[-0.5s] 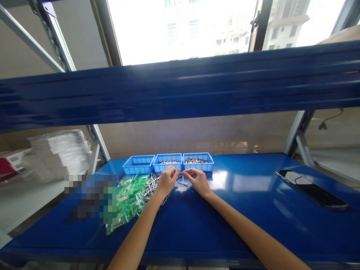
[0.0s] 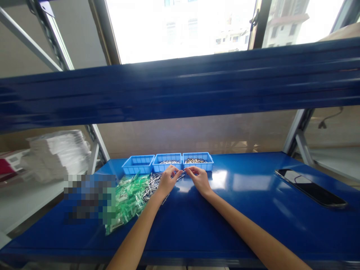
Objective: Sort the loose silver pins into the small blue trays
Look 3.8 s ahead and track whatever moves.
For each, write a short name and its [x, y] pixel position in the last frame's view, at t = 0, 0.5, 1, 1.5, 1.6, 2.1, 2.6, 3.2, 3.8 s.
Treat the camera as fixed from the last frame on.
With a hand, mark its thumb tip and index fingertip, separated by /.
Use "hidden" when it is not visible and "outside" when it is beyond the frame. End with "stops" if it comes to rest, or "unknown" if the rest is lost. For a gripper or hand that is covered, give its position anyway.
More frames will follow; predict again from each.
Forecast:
silver pin: [183, 171] [174, 166] [166, 159] hidden hidden hidden hidden hidden hidden
silver pin: hidden hidden hidden hidden hidden [181, 173] [181, 173] [182, 173] [165, 157]
left hand: [182, 171]/[180, 175] [173, 165]/[174, 166] [163, 160]/[164, 158] [167, 160]/[168, 158] [169, 162]/[171, 161] [180, 175]/[182, 176] [179, 169]/[179, 171] [181, 173]/[181, 173] [168, 159]/[163, 154]
right hand: [186, 169]/[185, 172] [185, 174]/[183, 173] [184, 181]/[181, 178] [185, 180]/[185, 179] [185, 180]/[185, 181] [184, 173]/[183, 173] [184, 174]/[183, 175] [184, 173]/[184, 174] [179, 187]/[177, 174]

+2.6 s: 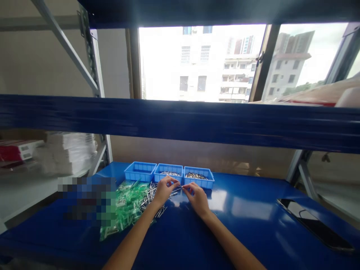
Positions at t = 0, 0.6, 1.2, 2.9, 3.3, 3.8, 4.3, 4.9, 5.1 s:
silver pin: [181, 186] [182, 186] [167, 168] hidden hidden hidden hidden hidden hidden
left hand: [180, 183]/[179, 184] [181, 187]/[181, 187] [170, 170]/[165, 164] [214, 209]/[208, 183] unknown
right hand: [184, 188]/[182, 188] [184, 187]/[184, 188] [177, 202]/[176, 187] [170, 201]/[172, 185] [177, 197]/[175, 189] [186, 197]/[189, 189] unknown

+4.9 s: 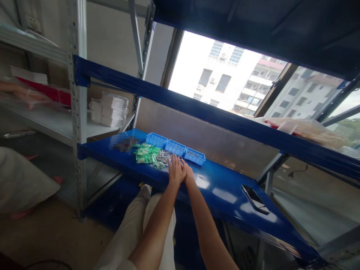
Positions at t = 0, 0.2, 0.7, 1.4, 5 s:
left hand: [185, 165]/[180, 157] [181, 166]/[175, 159] [175, 165]/[171, 157] [154, 157]/[160, 149] unknown
right hand: [180, 168]/[178, 159] [178, 170]/[177, 159] [182, 171]/[185, 158] [216, 195]/[220, 180] unknown

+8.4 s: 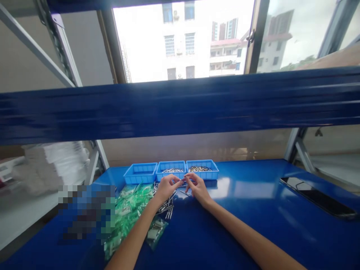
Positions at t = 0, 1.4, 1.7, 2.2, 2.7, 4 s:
silver pin: [183, 180] [161, 165] [168, 171] hidden hidden hidden
silver pin: hidden hidden hidden hidden [182, 177] [173, 170]
left hand: [184, 182]/[181, 183] [164, 167]/[165, 169] [166, 168]/[167, 168] [166, 166]/[165, 163] [178, 171]/[180, 175] [173, 170]/[174, 170]
right hand: [186, 177]/[185, 178] [188, 189]/[185, 188] [188, 190]/[188, 189] [187, 188]/[187, 189] [184, 180]/[183, 178] [184, 194]/[181, 185]

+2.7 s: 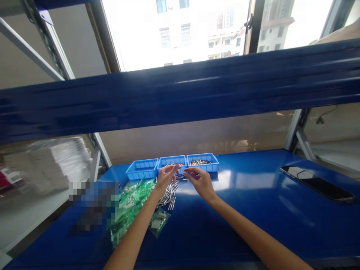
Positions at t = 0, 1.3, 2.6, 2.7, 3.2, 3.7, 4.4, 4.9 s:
silver pin: [183, 170] [173, 165] hidden hidden hidden hidden hidden hidden
left hand: [179, 165]/[181, 169] [174, 164]/[174, 164] [177, 172]/[178, 171] [181, 176]/[182, 176] [183, 182]/[185, 181] [184, 177]/[183, 177] [185, 180]/[183, 181] [186, 181]/[184, 182]
right hand: [185, 173]/[184, 171] [185, 187]/[182, 179] [187, 185]/[184, 184] [189, 182]/[185, 183] [189, 180]/[187, 178] [188, 177]/[186, 176] [187, 174]/[186, 170] [184, 178]/[184, 174]

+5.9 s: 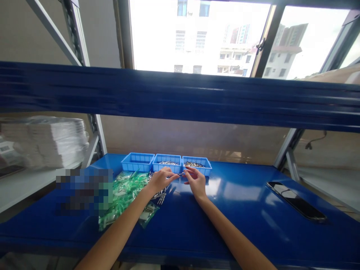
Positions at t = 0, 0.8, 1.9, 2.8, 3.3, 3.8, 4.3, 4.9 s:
silver pin: [182, 174] [179, 172] [177, 174] [178, 173] [161, 159] hidden hidden hidden
left hand: [178, 177]/[177, 179] [178, 171]/[178, 171] [180, 172]/[178, 173] [176, 171]/[175, 172] [162, 158]/[163, 157] [163, 160]/[163, 155] [172, 184]/[171, 181] [172, 179]/[169, 182]
right hand: [185, 171]/[185, 167] [184, 172]/[185, 167] [177, 177]/[173, 177] [181, 174]/[181, 175] [181, 181]/[178, 180] [178, 185]/[175, 181] [180, 182]/[177, 180] [180, 180]/[178, 180]

